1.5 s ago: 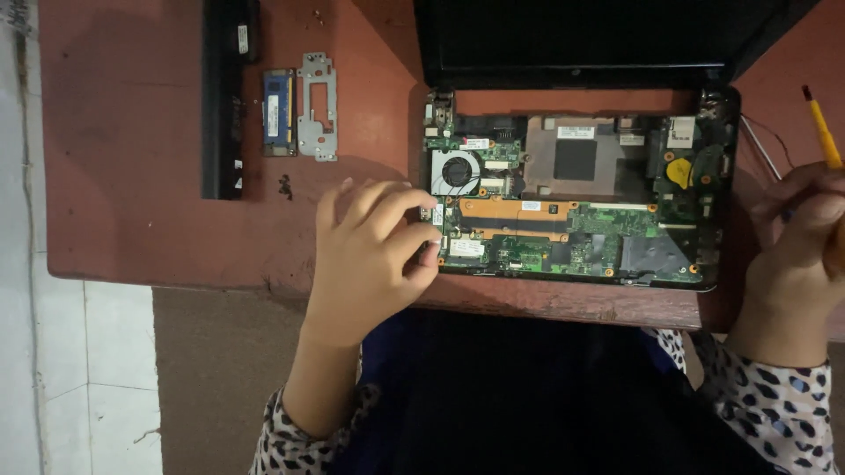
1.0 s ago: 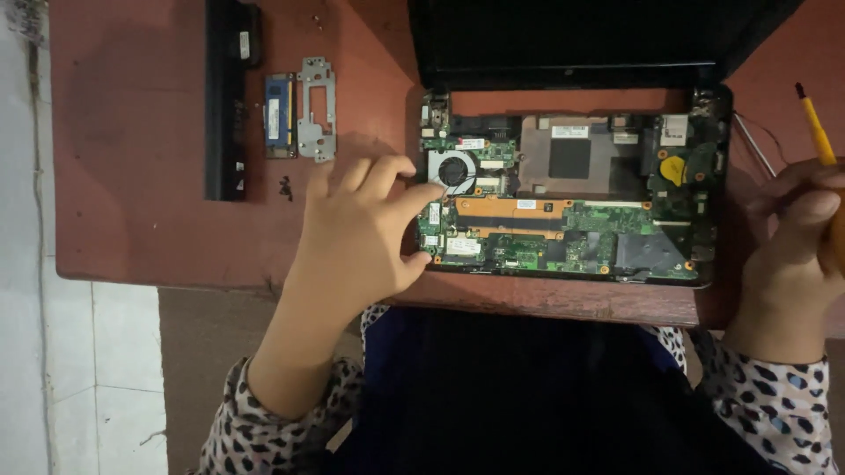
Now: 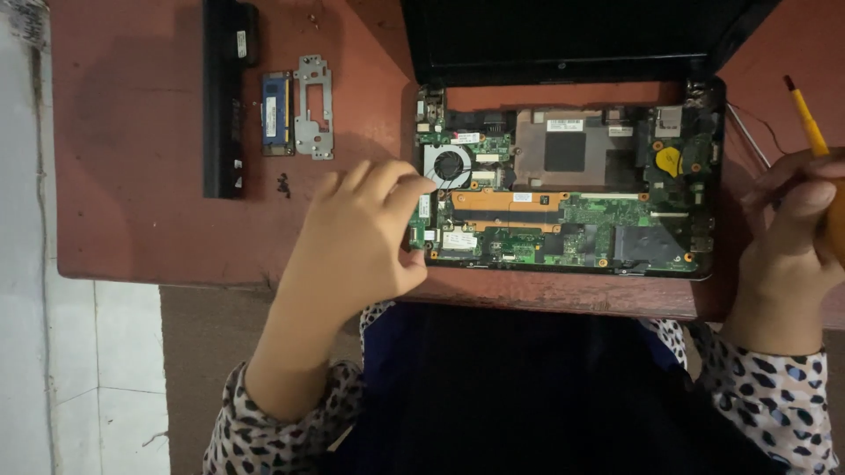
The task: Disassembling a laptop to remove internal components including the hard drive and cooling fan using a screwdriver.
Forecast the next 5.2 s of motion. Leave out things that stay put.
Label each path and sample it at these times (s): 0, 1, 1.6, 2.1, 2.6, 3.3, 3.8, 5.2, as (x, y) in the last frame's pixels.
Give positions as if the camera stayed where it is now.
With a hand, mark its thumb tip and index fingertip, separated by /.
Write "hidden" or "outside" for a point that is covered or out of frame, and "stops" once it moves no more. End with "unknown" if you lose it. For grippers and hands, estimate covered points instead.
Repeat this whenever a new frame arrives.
small green circuit board: (421, 219) (295, 194) (263, 71) (276, 39) stops
yellow screwdriver with red cap: (823, 158) (794, 120) (813, 148) (829, 201) (820, 182) (793, 133) (779, 108) (793, 146)
left hand: (408, 246)/(426, 187) (300, 216)/(296, 185) (268, 97)/(262, 63) (257, 63)/(280, 28) (378, 196)/(390, 189) (416, 200)/(433, 151) (426, 193)/(427, 198) (434, 184)/(430, 199)
right hand: (821, 184)/(808, 171) (749, 168)/(772, 199) (826, 180)/(778, 184) (811, 190)/(808, 181) (811, 186)/(802, 174) (814, 172)/(764, 191) (786, 169)/(765, 191) (832, 179)/(770, 209)

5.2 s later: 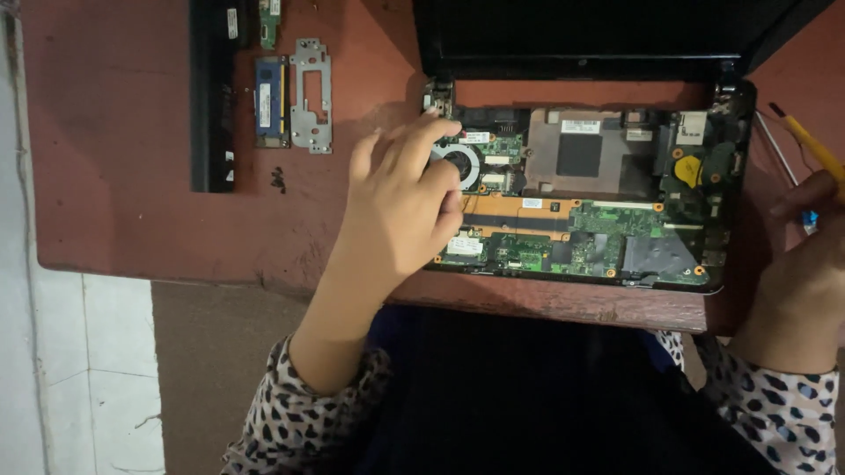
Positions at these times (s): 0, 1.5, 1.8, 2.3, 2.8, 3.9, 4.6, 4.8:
silver cooling fan: (457, 166) (372, 184) (368, 188) (372, 168) (384, 108) (382, 108) (382, 125) (383, 126)
yellow screwdriver with red cap: (821, 156) (829, 181) (831, 185) (833, 190) (837, 196) (824, 186) stops
left hand: (445, 186)/(440, 203) (369, 217)/(367, 218) (344, 212)/(341, 182) (365, 200)/(363, 177) (399, 143)/(367, 118) (392, 143)/(357, 147) (400, 150)/(386, 105) (400, 148)/(388, 118)
right hand: outside/(790, 219) outside/(829, 179) outside/(832, 178) outside/(834, 179) outside/(832, 178) outside/(809, 185) outside/(819, 182) outside/(825, 182)

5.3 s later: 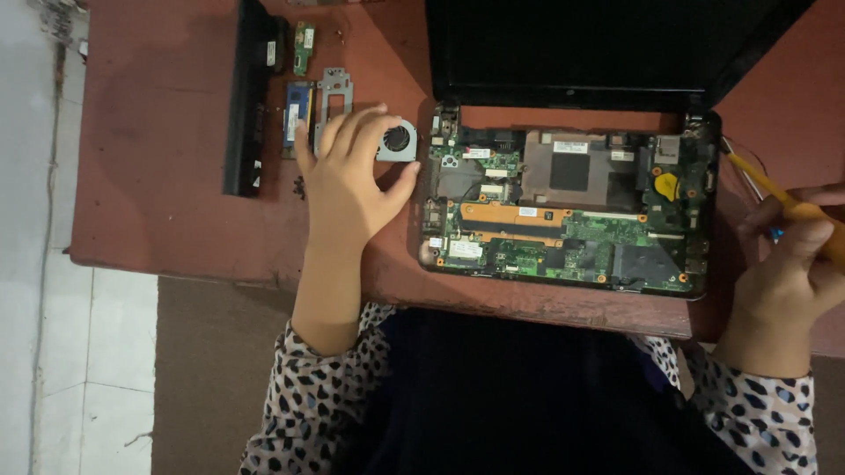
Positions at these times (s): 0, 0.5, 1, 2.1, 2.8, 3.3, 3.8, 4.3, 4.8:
silver cooling fan: (396, 140) (371, 61) (381, 33) (363, 40) (363, 40) hidden hidden hidden hidden
yellow screwdriver with red cap: (797, 211) (807, 222) (826, 244) (809, 232) (624, 170) (624, 169) (622, 167) (623, 173) (629, 175)
left hand: (411, 165)/(398, 128) (394, 86)/(373, 54) (387, 58)/(376, 27) (458, 198)/(471, 169) (492, 204)/(474, 184) (504, 215)/(473, 186) (503, 214)/(473, 186) (500, 211)/(473, 188) (492, 211)/(466, 180)
right hand: (817, 223)/(802, 199) (817, 226)/(807, 204) (807, 237)/(811, 207) (789, 197)/(753, 230) (560, 158)/(586, 151) (560, 154)/(583, 155) (557, 153)/(581, 153) (560, 159)/(582, 159) (561, 158)/(587, 158)

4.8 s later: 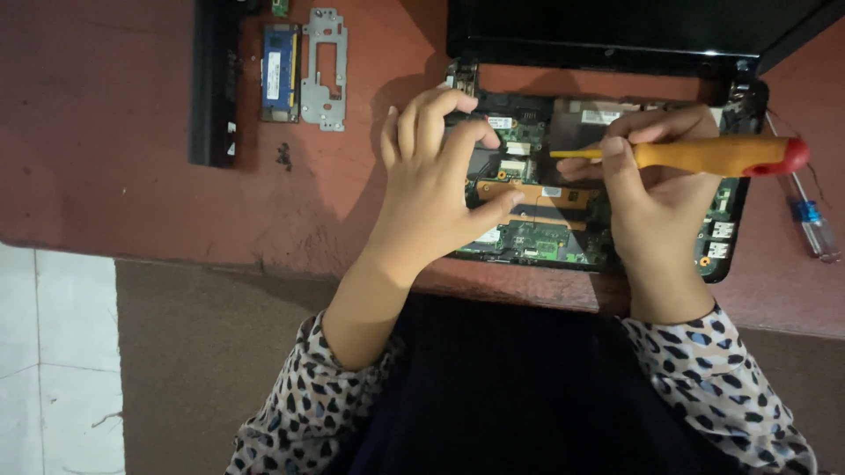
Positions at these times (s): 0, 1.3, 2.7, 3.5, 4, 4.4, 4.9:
short ribbon cable with white connectors: (516, 157) (516, 153) (518, 156) (520, 160) (529, 154) (423, 66) (389, 35)
yellow screwdriver with red cap: (689, 156) (653, 197) (630, 221) (642, 218) (650, 220) stops
left hand: (513, 190)/(486, 154) (491, 157)/(509, 134) (485, 156)/(503, 149) (499, 159)/(510, 148) (506, 155)/(504, 162) (401, 61)/(395, 66) (358, 33)/(361, 28)
right hand: (607, 133)/(639, 134) (577, 167)/(608, 168) (563, 179)/(590, 190) (584, 174)/(610, 182) (590, 170)/(618, 185) (592, 173)/(618, 188) (588, 176)/(613, 191)

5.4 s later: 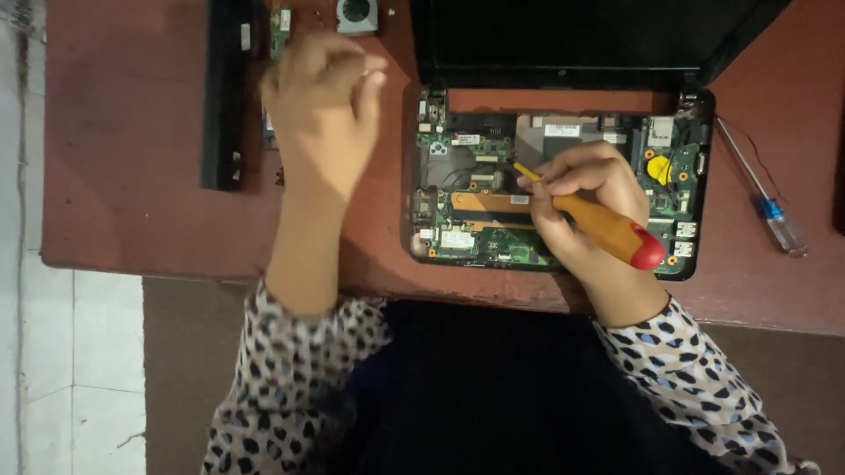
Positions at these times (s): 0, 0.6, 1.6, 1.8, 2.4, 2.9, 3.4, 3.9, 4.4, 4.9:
yellow screwdriver with red cap: (591, 218) (611, 214) (607, 216) (610, 216) (619, 204) (627, 198) (651, 207) (573, 165) (536, 173) (514, 189)
left hand: (373, 83)/(377, 82) (439, 214)/(442, 218) (448, 207)/(438, 213) (430, 220)/(445, 218) (433, 220)/(434, 223) (418, 224)/(418, 220) (437, 192)/(434, 181) (430, 211)/(450, 207) (469, 254)/(450, 197) (470, 255)/(456, 197)
right hand: (538, 178)/(560, 191) (544, 180)/(579, 182) (540, 183)/(576, 184) (544, 182)/(580, 184) (544, 166)/(587, 169) (556, 159)/(601, 163) (580, 164)/(631, 169) (514, 201)/(532, 166) (489, 211)/(505, 179) (471, 231)/(498, 181)

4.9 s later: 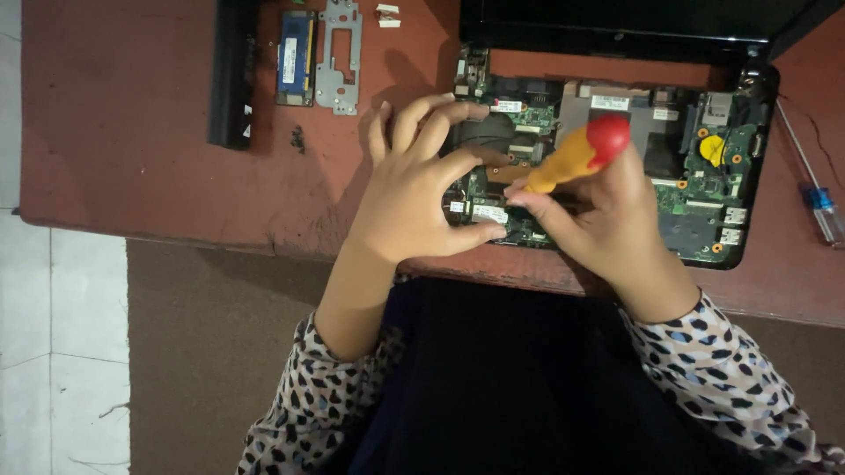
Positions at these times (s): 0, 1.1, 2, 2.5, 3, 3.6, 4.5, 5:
yellow screwdriver with red cap: (568, 161) (544, 180) (566, 155) (563, 156) (553, 152) (571, 164) (579, 164) (551, 144)
right hand: (514, 205)/(550, 151) (518, 198)/(512, 173) (501, 199)/(515, 169) (505, 186)/(511, 185) (508, 188)/(525, 154) (517, 184)/(502, 153) (528, 169)/(537, 166) (530, 173)/(540, 117)

